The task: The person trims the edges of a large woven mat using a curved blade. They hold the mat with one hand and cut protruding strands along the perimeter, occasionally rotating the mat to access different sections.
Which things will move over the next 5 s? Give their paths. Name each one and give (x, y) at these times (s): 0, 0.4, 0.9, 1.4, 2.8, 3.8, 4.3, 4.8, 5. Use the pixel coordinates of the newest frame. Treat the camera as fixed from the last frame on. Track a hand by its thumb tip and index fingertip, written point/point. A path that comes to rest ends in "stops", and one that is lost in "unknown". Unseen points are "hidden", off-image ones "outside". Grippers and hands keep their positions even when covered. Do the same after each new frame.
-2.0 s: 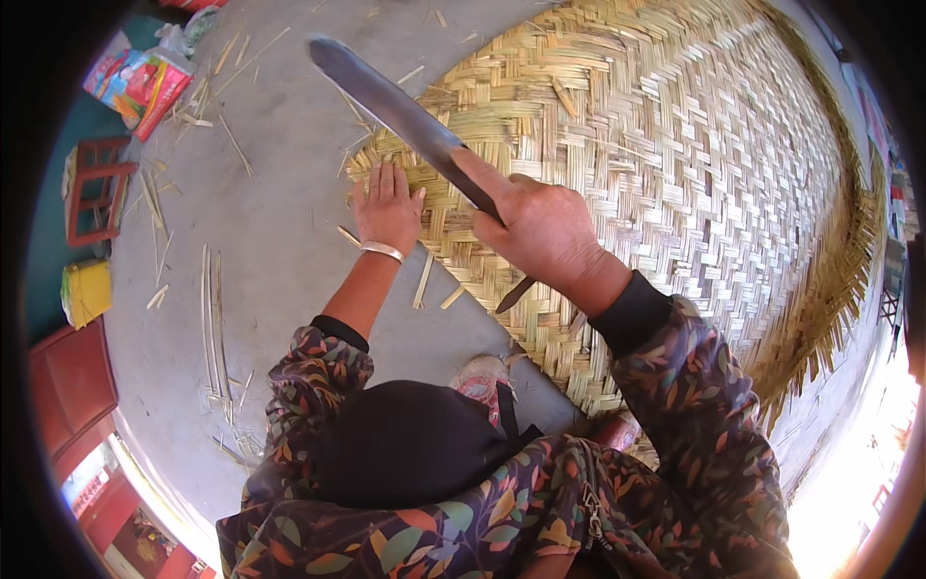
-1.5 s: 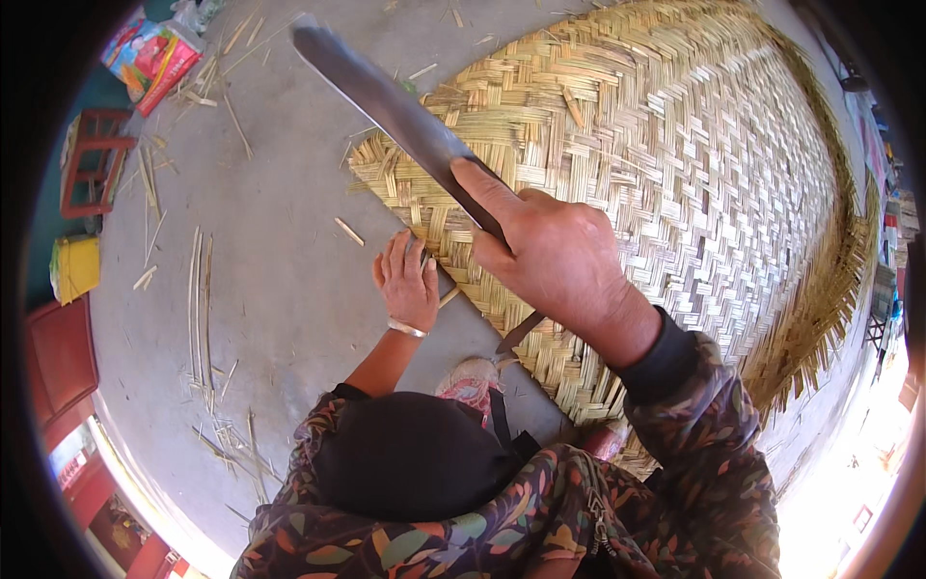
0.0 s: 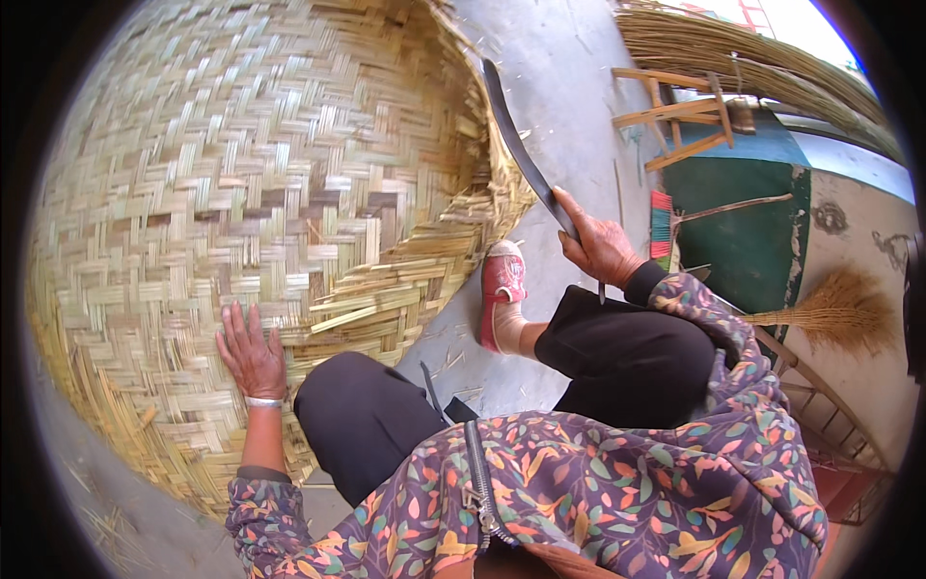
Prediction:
long curved metal blade: (541, 188) (648, 194) (579, 120) (458, 143) (453, 144) (446, 136) (461, 130) (460, 206) (384, 271)
large woven reed mat: (253, 181) (253, 181) (253, 181) (253, 181) (332, 151) (322, 151) (319, 161) (262, 177) (253, 197)
left hand: (270, 327)/(250, 302) (281, 332)/(264, 307) (271, 354)/(254, 323) (255, 313)/(243, 298) (463, 202)/(446, 204) (460, 213)/(451, 193) (304, 215)/(284, 214) (296, 366)/(289, 343) (299, 369)/(285, 361)
right hand: (566, 239)/(561, 189) (641, 221)/(649, 185) (580, 144)/(580, 112) (514, 172)/(481, 142) (498, 170)/(478, 140) (494, 162)/(470, 137) (509, 151)/(477, 125) (505, 144)/(473, 174) (430, 227)/(395, 237)

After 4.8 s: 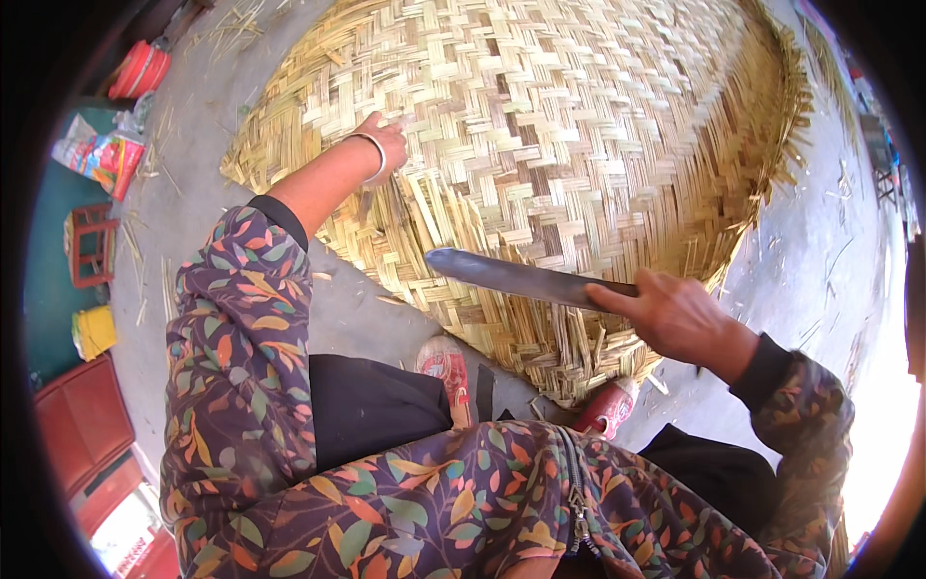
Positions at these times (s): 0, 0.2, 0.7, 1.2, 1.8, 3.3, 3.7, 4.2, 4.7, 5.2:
long curved metal blade: (561, 288) (476, 233) (462, 203) (469, 204) (500, 186) (429, 235) (424, 225) (424, 224) (423, 222) (429, 231)
large woven reed mat: (535, 109) (516, 103) (512, 97) (522, 118) (522, 118) (508, 105) stops
left hand: (369, 176)/(389, 169) (367, 180)/(372, 168) (401, 184)/(395, 172) (394, 191)/(394, 193) (376, 200)/(368, 187) (405, 206)/(407, 217) (405, 207)/(401, 221) (406, 208)/(401, 222) (411, 214)/(400, 228) (410, 228)/(394, 234)
right hand: (638, 312)/(597, 289) (531, 265)/(512, 235) (498, 224)/(487, 199) (501, 223)/(490, 201) (551, 257)/(530, 205) (438, 274)/(437, 247) (435, 265)/(431, 235) (434, 265)/(430, 233) (434, 266)/(428, 232) (440, 278)/(438, 243)

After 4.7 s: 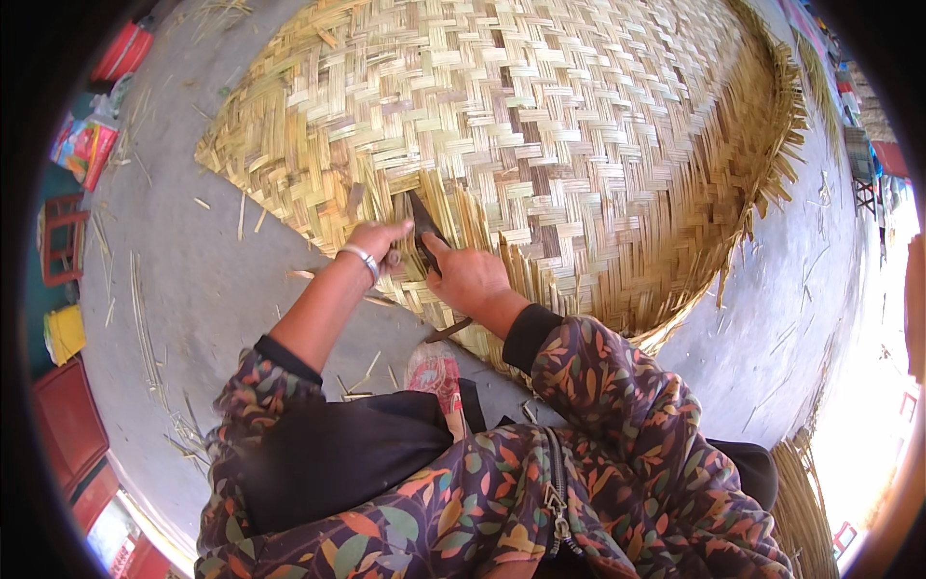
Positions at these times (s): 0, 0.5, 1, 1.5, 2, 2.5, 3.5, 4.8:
long curved metal blade: (427, 229) (434, 239) (449, 273) (427, 246) (484, 299) (491, 291) (460, 258) (500, 295)
left hand: (412, 219)/(399, 234) (409, 234)/(391, 241) (396, 210)/(395, 224) (397, 207)/(397, 225) (404, 230)/(387, 231) (425, 223)/(427, 222) (416, 211)/(413, 224) (441, 230)/(438, 233)
right hand: (438, 276)/(431, 239) (447, 290)/(442, 251) (480, 333)/(477, 294) (447, 296)/(451, 277) (523, 357)/(514, 320) (543, 355)/(508, 305) (473, 306)/(476, 284) (554, 351)/(517, 305)

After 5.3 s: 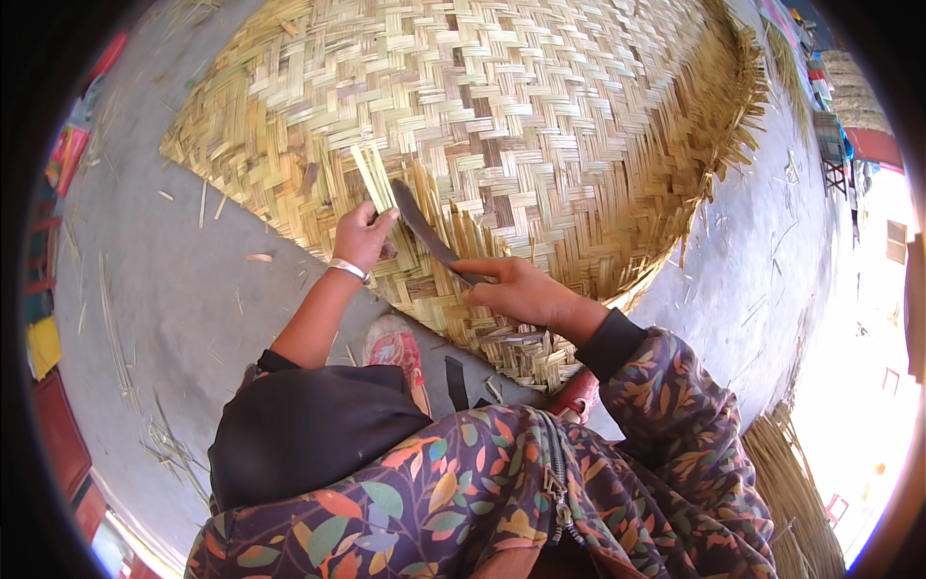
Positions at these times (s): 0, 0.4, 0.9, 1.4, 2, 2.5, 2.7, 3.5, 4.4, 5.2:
long curved metal blade: (441, 252) (429, 243) (424, 233) (423, 232) (510, 287) (470, 279) (458, 288) (439, 248) (438, 240) (503, 275)
left hand: (394, 211)/(389, 220) (396, 209)/(384, 229) (401, 206)/(389, 222) (400, 211)/(383, 225) (398, 218)/(372, 231) (418, 224)/(415, 229) (414, 225)/(407, 234) (408, 221)/(408, 231) (417, 211)/(397, 228) (432, 216)/(427, 219)
right hand: (470, 297)/(461, 272) (449, 293)/(447, 259) (433, 281)/(432, 238) (438, 281)/(435, 243) (559, 341)/(536, 300) (526, 331)/(490, 290) (511, 335)/(475, 301) (453, 300)/(452, 260) (452, 289)/(450, 250) (562, 337)/(523, 284)

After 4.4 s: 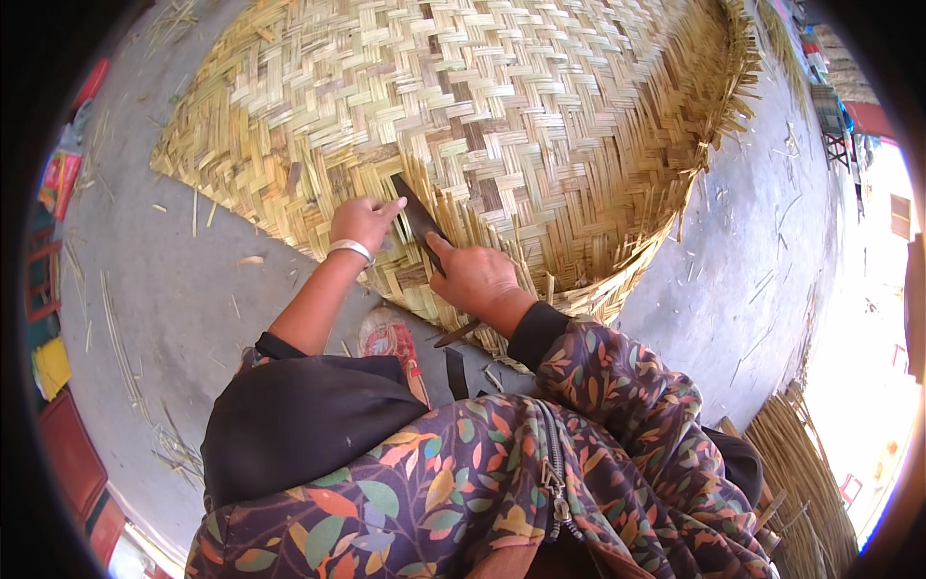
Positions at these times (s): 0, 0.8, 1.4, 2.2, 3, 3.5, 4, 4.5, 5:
long curved metal blade: (425, 229) (484, 258) (453, 276) (436, 309) (448, 261) (436, 242) (436, 241) (484, 279) (528, 281)
left hand: (404, 202)/(386, 221) (418, 206)/(414, 209) (399, 215)/(400, 222) (421, 231)/(410, 228) (400, 217)/(403, 227) (407, 222)/(407, 236) (412, 215)/(406, 228) (420, 236)/(390, 238) (429, 227)/(420, 213)
right hand: (443, 278)/(439, 238) (549, 320)/(507, 267) (496, 318)/(472, 286) (500, 355)/(461, 321) (469, 310)/(466, 277) (449, 293)/(450, 253) (450, 290)/(447, 246) (520, 333)/(510, 299) (582, 339)/(544, 293)

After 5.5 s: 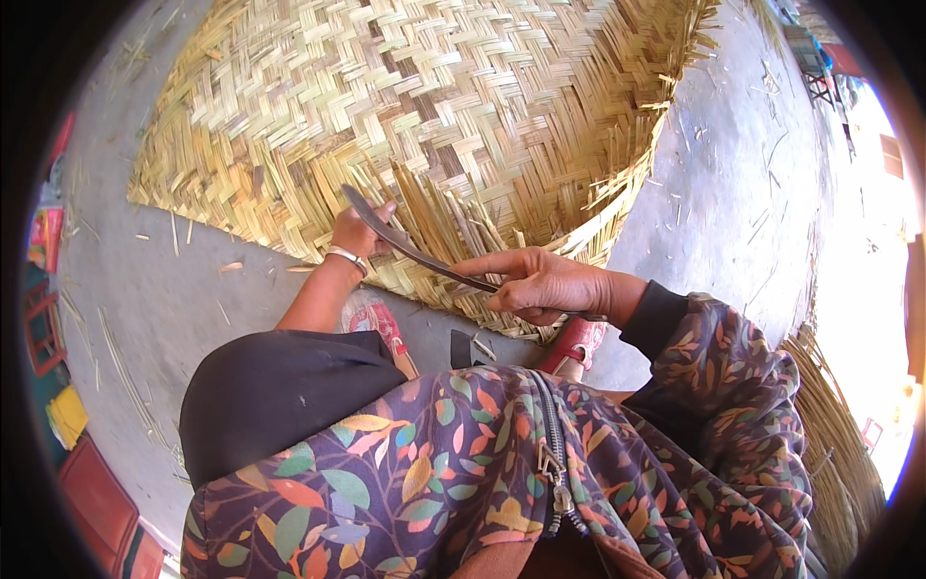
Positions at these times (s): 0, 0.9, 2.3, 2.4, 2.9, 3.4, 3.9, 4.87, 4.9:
long curved metal blade: (440, 268) (447, 250) (519, 257) (511, 252) (477, 263) (469, 250) (469, 252) (454, 249) (451, 245)
left hand: (391, 200)/(382, 210) (392, 208)/(386, 220) (393, 201)/(381, 205) (398, 192)/(393, 190) (412, 212)/(406, 226) (399, 205)/(400, 216) (394, 196)/(398, 209) (399, 190)/(400, 206) (401, 190)/(401, 206)
right hand: (497, 310)/(456, 279) (487, 293)/(465, 270) (583, 306)/(544, 270) (582, 306)/(534, 264) (529, 310)/(500, 281) (505, 290)/(492, 266) (499, 294)/(488, 269) (481, 300)/(471, 260) (478, 296)/(468, 257)

